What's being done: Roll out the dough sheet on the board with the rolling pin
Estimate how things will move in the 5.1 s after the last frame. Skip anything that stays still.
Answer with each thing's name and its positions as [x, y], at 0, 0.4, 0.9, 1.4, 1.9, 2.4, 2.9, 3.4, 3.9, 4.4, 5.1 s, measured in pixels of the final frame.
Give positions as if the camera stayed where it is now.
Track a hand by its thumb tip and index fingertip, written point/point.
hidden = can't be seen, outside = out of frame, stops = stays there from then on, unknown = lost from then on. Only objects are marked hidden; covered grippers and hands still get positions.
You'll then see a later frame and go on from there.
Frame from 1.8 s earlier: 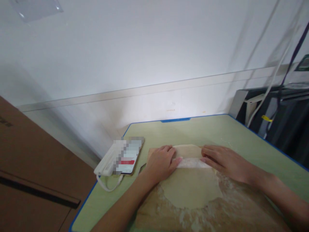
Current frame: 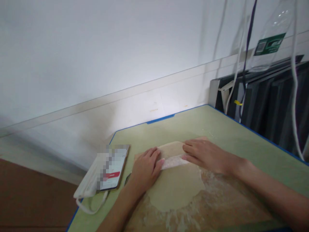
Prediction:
left hand: [162, 159]/[162, 153] [163, 160]/[162, 150] [164, 153]/[162, 151] [161, 149]/[160, 151] [160, 150]/[162, 151] [161, 151]/[162, 152] [161, 152]/[162, 152] [161, 153]/[162, 153] stops
right hand: [183, 158]/[189, 158] [184, 150]/[181, 146] [182, 146]/[182, 148] [184, 143]/[185, 147] [184, 144]/[185, 147] [185, 145]/[185, 149] [185, 146]/[185, 149] [186, 146]/[184, 149] [186, 147]/[184, 150] [186, 147]/[184, 150] [187, 147]/[182, 148]

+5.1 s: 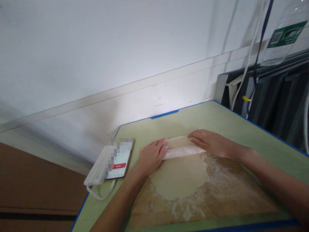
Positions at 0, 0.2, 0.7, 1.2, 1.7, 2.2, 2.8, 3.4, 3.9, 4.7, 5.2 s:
floured wooden rolling pin: [180, 152] [181, 153] [181, 151] [181, 146] [179, 145] [178, 146] [178, 147] [180, 148] [180, 147] [180, 147] [178, 146]
left hand: [166, 147]/[167, 142] [167, 150]/[167, 142] [168, 146]/[168, 145] [166, 138]/[167, 143] [165, 136]/[166, 141] [165, 139]/[166, 143] [165, 141]/[166, 144] [166, 143]/[167, 146] [165, 143]/[167, 146] [164, 142]/[165, 146] [162, 140]/[163, 146]
right hand: [191, 141]/[186, 142] [192, 144]/[186, 141] [190, 142]/[190, 146] [188, 131]/[195, 139] [188, 128]/[194, 136] [187, 131]/[193, 139] [187, 134]/[187, 139] [188, 135]/[190, 140] [189, 135]/[188, 138] [197, 133]/[189, 133] [192, 133]/[189, 136]

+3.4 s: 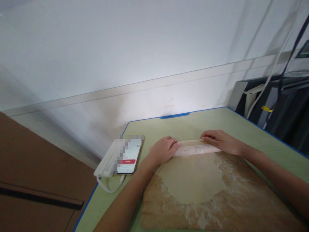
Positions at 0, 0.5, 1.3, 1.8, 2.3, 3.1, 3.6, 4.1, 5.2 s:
left hand: [178, 144]/[178, 147] [178, 143]/[178, 147] [177, 142]/[177, 147] [175, 140]/[175, 146] [178, 145]/[180, 144] [178, 144]/[179, 145] [177, 143]/[177, 145] [178, 143]/[178, 139] [180, 144]/[180, 143]
right hand: [202, 139]/[203, 144] [204, 138]/[202, 141] [211, 137]/[202, 137] [207, 137]/[202, 139] [204, 140]/[197, 142] [203, 138]/[199, 142] [203, 137]/[202, 143] [205, 140]/[196, 141] [203, 139]/[197, 140]

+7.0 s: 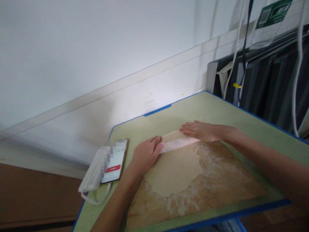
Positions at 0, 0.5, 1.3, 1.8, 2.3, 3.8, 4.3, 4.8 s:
right hand: [182, 133]/[178, 134] [182, 132]/[179, 135] [183, 133]/[184, 139] [184, 133]/[178, 131] [183, 133]/[177, 129] [182, 132]/[184, 137] [182, 129]/[183, 134] [183, 131]/[181, 133]

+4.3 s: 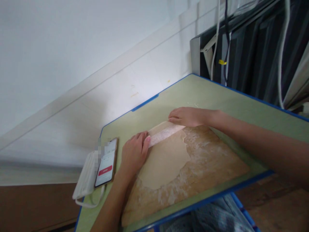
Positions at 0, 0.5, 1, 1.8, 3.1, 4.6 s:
left hand: [148, 136]/[149, 135] [149, 137]/[151, 134] [149, 137]/[150, 134] [149, 138]/[150, 135] [148, 138]/[149, 136] [152, 139]/[151, 128]
right hand: [168, 120]/[171, 125] [171, 122]/[170, 124] [169, 121]/[170, 125] [168, 121]/[173, 127] [168, 121]/[174, 126] [171, 122]/[165, 118]

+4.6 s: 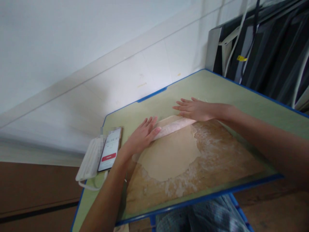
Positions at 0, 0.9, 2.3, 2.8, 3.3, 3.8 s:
floured wooden rolling pin: [171, 128] [172, 128] [178, 144] [181, 146] stops
left hand: [160, 130]/[158, 120] [160, 132]/[159, 122] [169, 155]/[159, 137] [166, 161]/[164, 146] [166, 163]/[164, 147] [162, 164]/[166, 149]
right hand: [179, 116]/[172, 111] [179, 116]/[174, 111] [190, 131]/[182, 124] [195, 129]/[188, 124] stops

